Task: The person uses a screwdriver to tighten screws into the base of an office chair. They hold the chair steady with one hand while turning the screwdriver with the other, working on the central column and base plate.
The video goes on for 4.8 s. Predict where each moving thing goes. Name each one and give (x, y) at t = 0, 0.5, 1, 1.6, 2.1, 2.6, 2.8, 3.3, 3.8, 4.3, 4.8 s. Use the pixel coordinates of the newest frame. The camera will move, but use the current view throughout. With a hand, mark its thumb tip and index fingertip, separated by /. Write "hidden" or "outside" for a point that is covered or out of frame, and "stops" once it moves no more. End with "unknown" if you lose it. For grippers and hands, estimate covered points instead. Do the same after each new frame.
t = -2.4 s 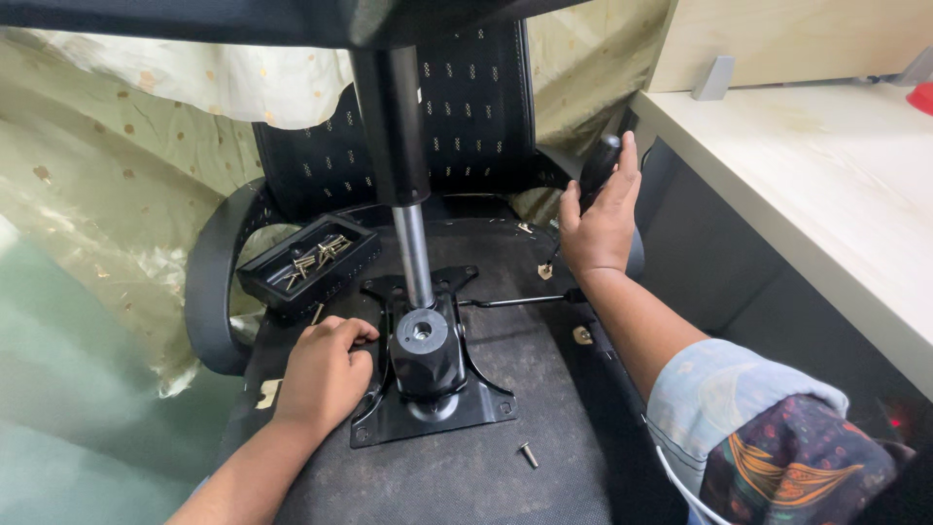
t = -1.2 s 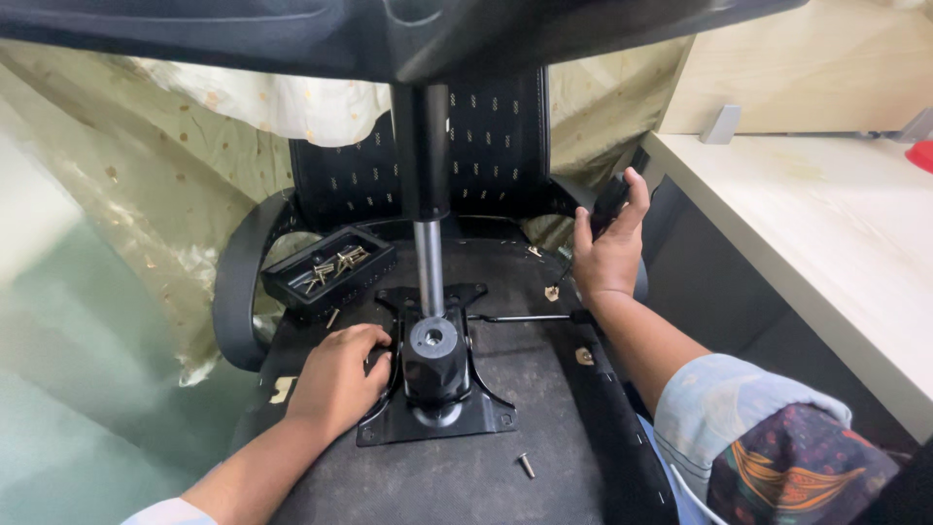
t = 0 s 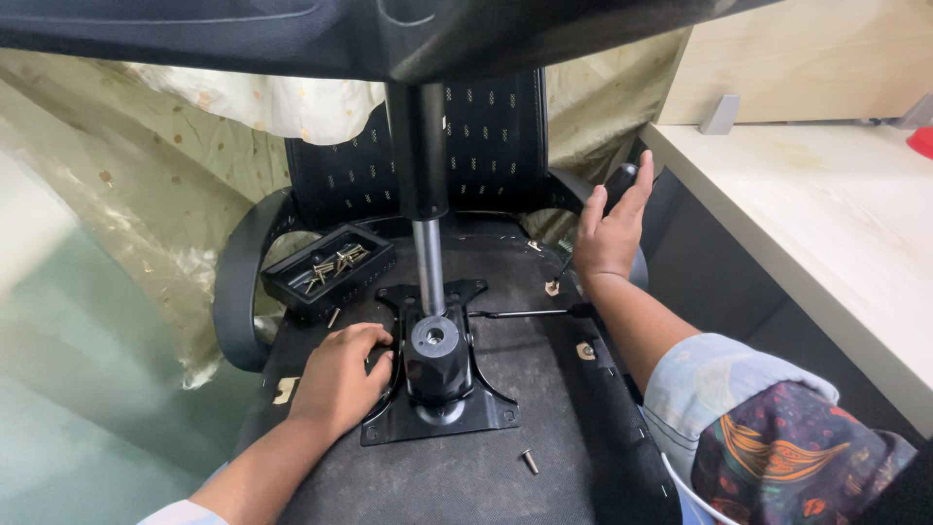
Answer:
black-handled screwdriver: (608, 200) (596, 199) (594, 198) (597, 201) (594, 204) (597, 202) (600, 205) (595, 192) (588, 199) stops
right hand: (599, 188)/(649, 153) (575, 200)/(640, 156) (570, 205)/(625, 155) (582, 202)/(636, 156) (573, 199)/(631, 149) (582, 204)/(633, 157) (583, 204)/(632, 156) (582, 187)/(621, 149) (566, 202)/(627, 152) (567, 207)/(624, 155) (566, 205)/(605, 177)

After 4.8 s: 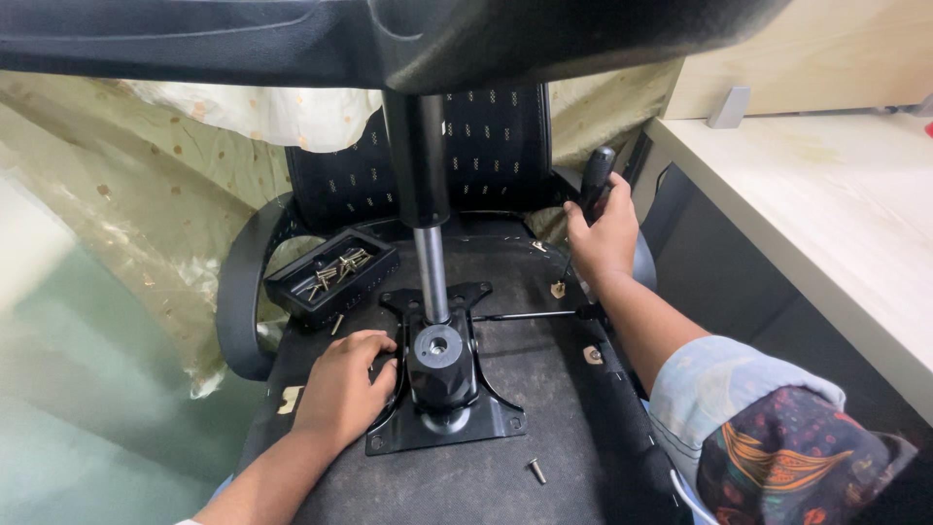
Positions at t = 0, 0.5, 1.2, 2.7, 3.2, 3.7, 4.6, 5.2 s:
black-handled screwdriver: (589, 197) (581, 195) (576, 193) (598, 171) (507, 395) (501, 415) (488, 363) (481, 347)
chair base with column and mounting plate: (434, 309) (434, 309) (434, 309) (434, 309) (434, 309) (432, 304) (429, 266) (425, 255)
left hand: (393, 363)/(388, 350) (393, 364)/(388, 351) (392, 364)/(388, 351) (359, 368)/(385, 349) (385, 368)/(389, 356) (401, 448)/(395, 372) (404, 385)/(385, 346) (402, 373)/(393, 333)
right hand: (568, 204)/(607, 174) (562, 206)/(588, 183) (567, 203)/(589, 171) (570, 166)/(572, 184) (482, 423)/(496, 384) (482, 436)/(499, 399) (457, 386)/(481, 343) (452, 368)/(476, 327)

